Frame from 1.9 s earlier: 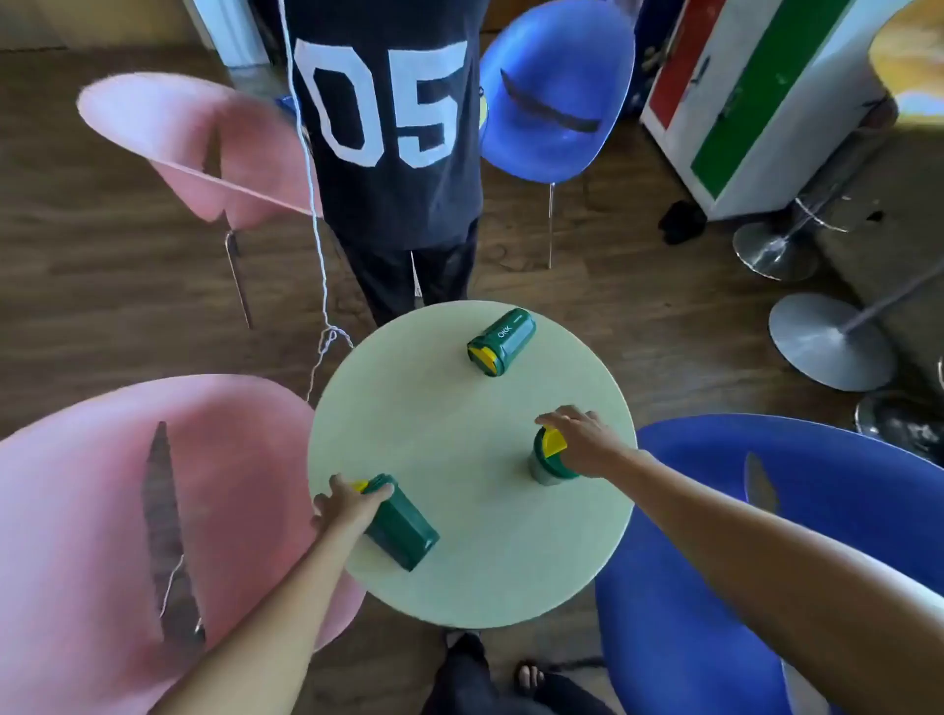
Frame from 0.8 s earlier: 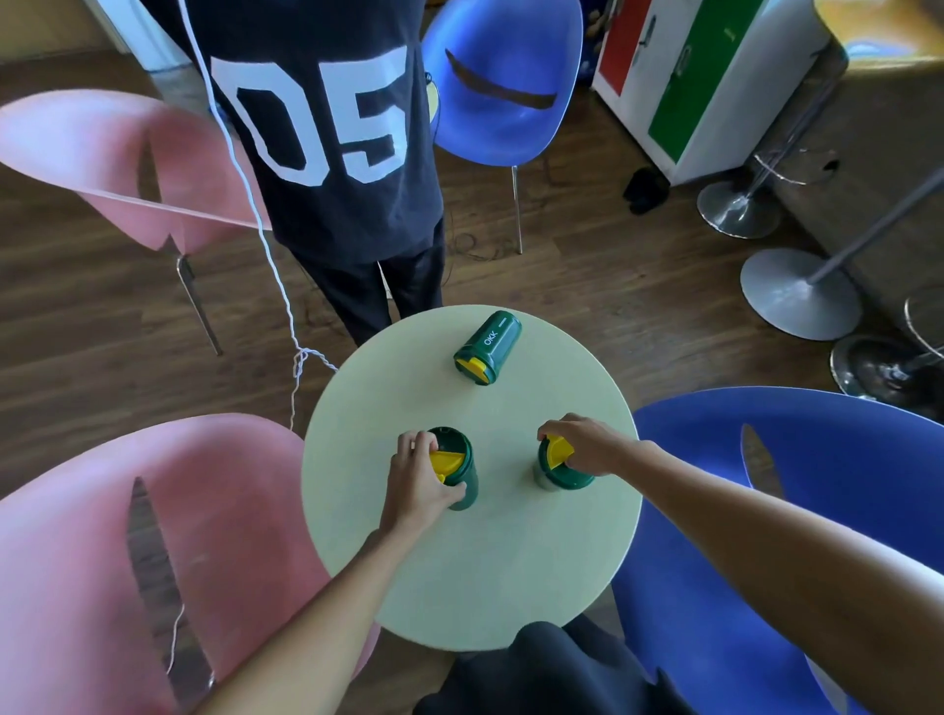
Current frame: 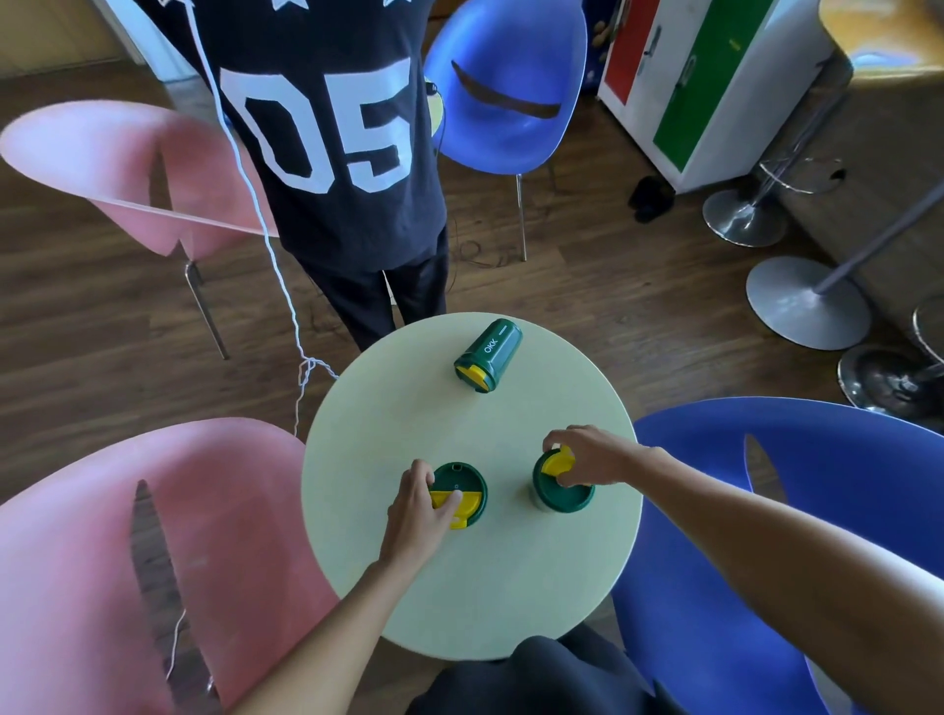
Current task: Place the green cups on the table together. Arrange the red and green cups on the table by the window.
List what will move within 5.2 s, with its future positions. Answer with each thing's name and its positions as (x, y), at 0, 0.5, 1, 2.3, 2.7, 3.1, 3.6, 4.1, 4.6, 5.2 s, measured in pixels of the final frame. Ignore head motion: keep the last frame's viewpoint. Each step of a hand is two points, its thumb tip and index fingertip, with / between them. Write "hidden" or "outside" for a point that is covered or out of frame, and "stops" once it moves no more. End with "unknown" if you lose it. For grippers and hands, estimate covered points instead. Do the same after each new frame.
green cup with yellow lid: (562, 482) (517, 487) (514, 486) (521, 479) (521, 476) (518, 479) (519, 480) (517, 482) (517, 482) (541, 497)
green cup with yellow lid: (488, 354) (488, 354) (488, 354) (495, 350) (476, 379) (479, 418) (482, 433) (478, 437) (481, 437) hidden
left hand: (456, 494)/(433, 488) (461, 490)/(442, 467) (456, 490)/(435, 469) (472, 375)/(501, 367) (474, 383)/(494, 359) (479, 415)/(494, 394) (481, 438)/(500, 415) (475, 438)/(495, 412) (483, 421)/(481, 394) (720, 390)/(725, 377)
right hand: (563, 481)/(548, 450) (521, 481)/(538, 489) (521, 481)/(538, 494) (521, 477)/(519, 458) (521, 476)/(520, 457) (523, 480)/(529, 466) (522, 477)/(530, 463) (521, 479)/(529, 464) (522, 467)/(534, 458) (745, 435)/(735, 429)

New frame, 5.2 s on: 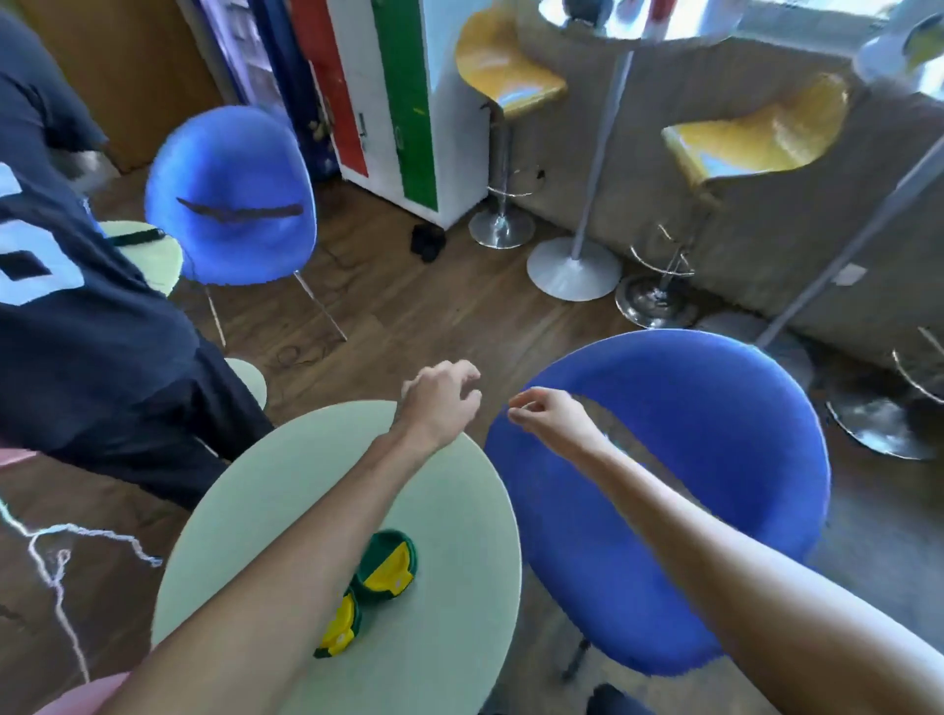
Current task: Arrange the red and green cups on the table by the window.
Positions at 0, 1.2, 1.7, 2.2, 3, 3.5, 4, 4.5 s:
green cup with yellow lid: hidden (937, 31) (937, 31) (937, 31) (937, 31) outside outside outside
left hand: (475, 390)/(478, 377) outside outside outside outside outside outside outside
right hand: (510, 413)/(507, 411) outside outside outside outside outside outside outside

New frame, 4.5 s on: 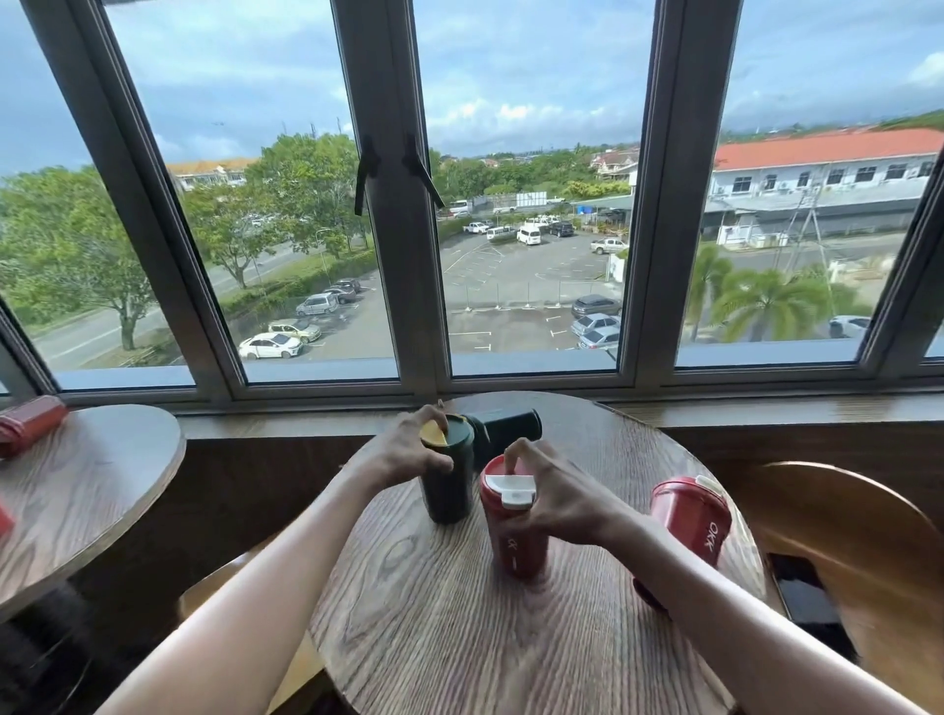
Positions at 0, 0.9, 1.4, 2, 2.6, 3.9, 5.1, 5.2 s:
green cup with yellow lid: (447, 469) (440, 444) (450, 446) (464, 441) stops
green cup with yellow lid: (506, 433) (506, 433) (506, 433) (506, 433) (506, 433) (529, 430) (524, 450) (523, 450)
red cup with white lid: (515, 517) (474, 525) (473, 523) (464, 519) stops
left hand: (457, 470)/(451, 436) (491, 521)/(464, 475) (494, 543)/(452, 476) (482, 542)/(440, 467) (429, 467)/(417, 437) (457, 433)/(460, 410) stops
right hand: (496, 529)/(505, 469) (447, 423)/(397, 415) (447, 439)/(436, 420) (461, 433)/(464, 424) (460, 424)/(458, 420) (525, 458)/(531, 407) (529, 464)/(514, 400) (528, 461)/(513, 399)

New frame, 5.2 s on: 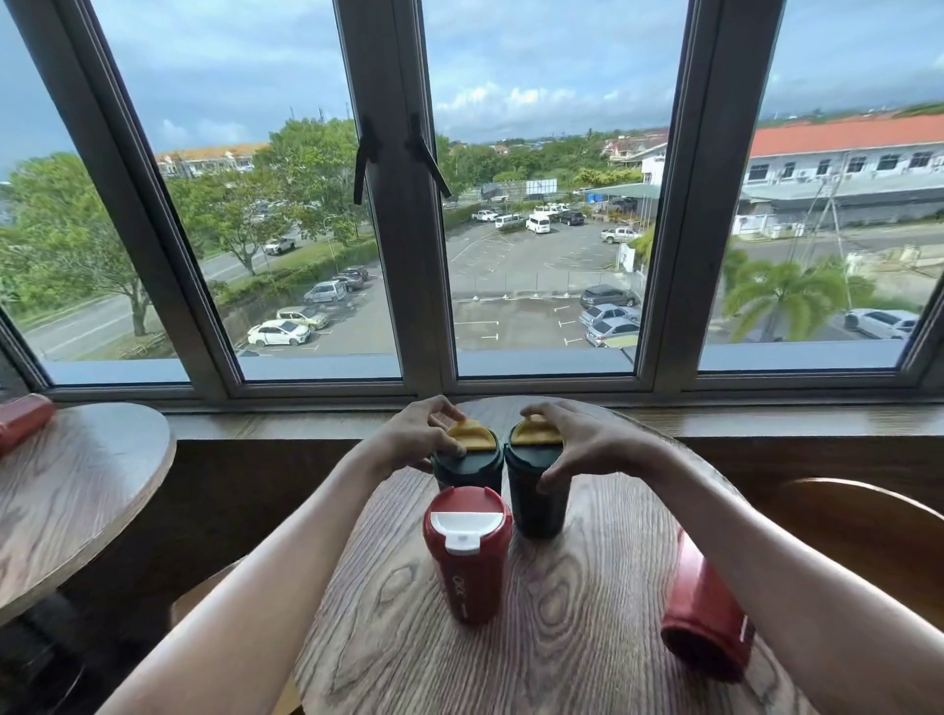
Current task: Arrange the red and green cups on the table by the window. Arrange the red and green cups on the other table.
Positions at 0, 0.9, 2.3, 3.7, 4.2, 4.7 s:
green cup with yellow lid: (469, 460) (469, 460) (486, 473) (482, 473) (467, 462) (467, 462)
red cup with white lid: (710, 609) (710, 609) (600, 529) (555, 543) stops
left hand: (461, 454)/(463, 426) (460, 454)/(465, 425) (526, 456)/(537, 444) (527, 459)/(535, 445) (394, 428)/(405, 416) outside
right hand: (542, 488)/(525, 414) (532, 485)/(532, 410) (576, 545)/(643, 470) (562, 562)/(597, 491) (438, 415)/(436, 407) outside

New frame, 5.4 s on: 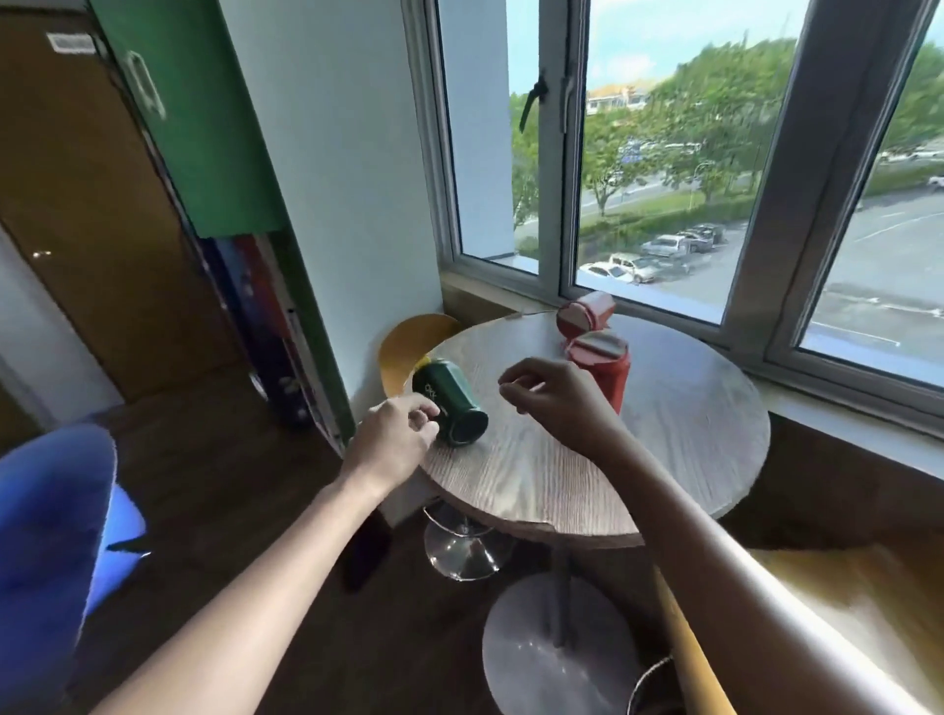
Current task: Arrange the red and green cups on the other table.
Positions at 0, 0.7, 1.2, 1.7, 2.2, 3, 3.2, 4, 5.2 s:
green cup with yellow lid: (450, 402) (463, 409) (498, 356) (523, 364) (526, 368) stops
red cup with grey lid: (599, 370) (592, 387) (597, 389) (600, 390) (592, 382) (584, 355) stops
left hand: (432, 426)/(441, 417) (469, 362)/(451, 371) (503, 329)/(490, 312) (532, 370)/(530, 313) (515, 382)/(532, 342) (517, 386)/(535, 345) (517, 387)/(534, 344) (509, 337)/(524, 327) (560, 319)/(587, 299)
right hand: (500, 390)/(498, 386) (587, 334)/(596, 324) (597, 337)/(601, 329) (602, 336)/(606, 331) (581, 348)/(596, 332) (569, 325)/(588, 317) (570, 326)/(586, 317) (562, 317)/(578, 313) (563, 322)/(577, 310)

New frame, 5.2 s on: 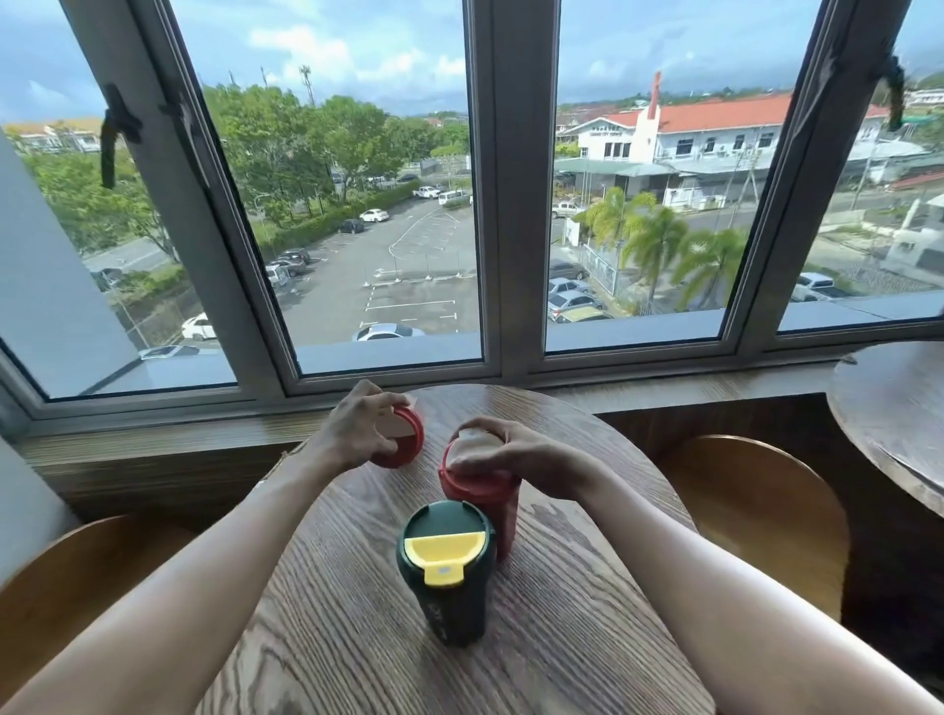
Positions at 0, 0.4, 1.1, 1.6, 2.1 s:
red cup with grey lid: (394, 433) (388, 480) (399, 495) (399, 499) (398, 503)
left hand: (391, 449)/(405, 405) (375, 471)/(407, 445) (404, 474)/(406, 462) (406, 476)/(406, 445) (407, 482)/(408, 455)

